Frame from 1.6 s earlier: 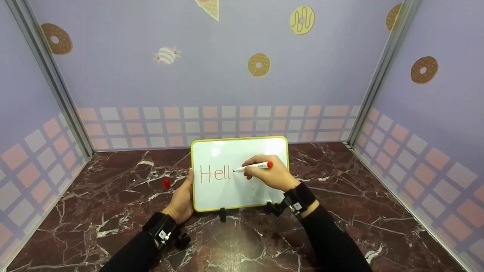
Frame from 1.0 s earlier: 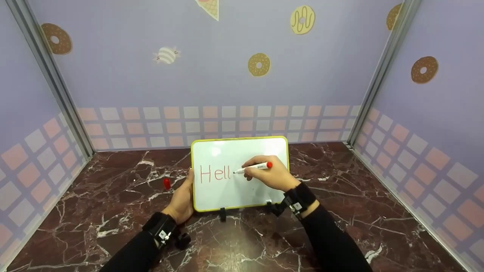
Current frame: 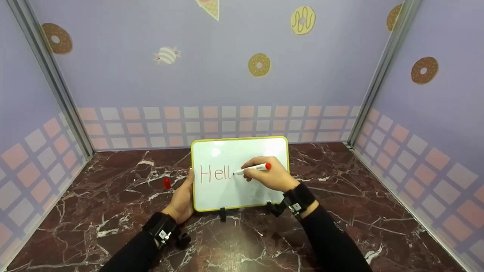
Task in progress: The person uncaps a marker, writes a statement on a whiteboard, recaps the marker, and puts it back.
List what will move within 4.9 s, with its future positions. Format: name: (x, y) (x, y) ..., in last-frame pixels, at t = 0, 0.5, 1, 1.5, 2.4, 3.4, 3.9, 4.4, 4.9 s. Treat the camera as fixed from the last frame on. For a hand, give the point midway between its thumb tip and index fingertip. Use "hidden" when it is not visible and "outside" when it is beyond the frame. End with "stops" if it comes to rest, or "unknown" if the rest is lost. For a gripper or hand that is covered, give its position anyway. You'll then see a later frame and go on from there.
white marker with red end: (253, 169) (252, 168) (253, 166) (256, 165) (256, 168) (253, 169) (255, 166) (262, 165) (265, 167)
right hand: (241, 167) (240, 166) (242, 163) (244, 163) (246, 166) (242, 168) (243, 165) (250, 163) (253, 165)

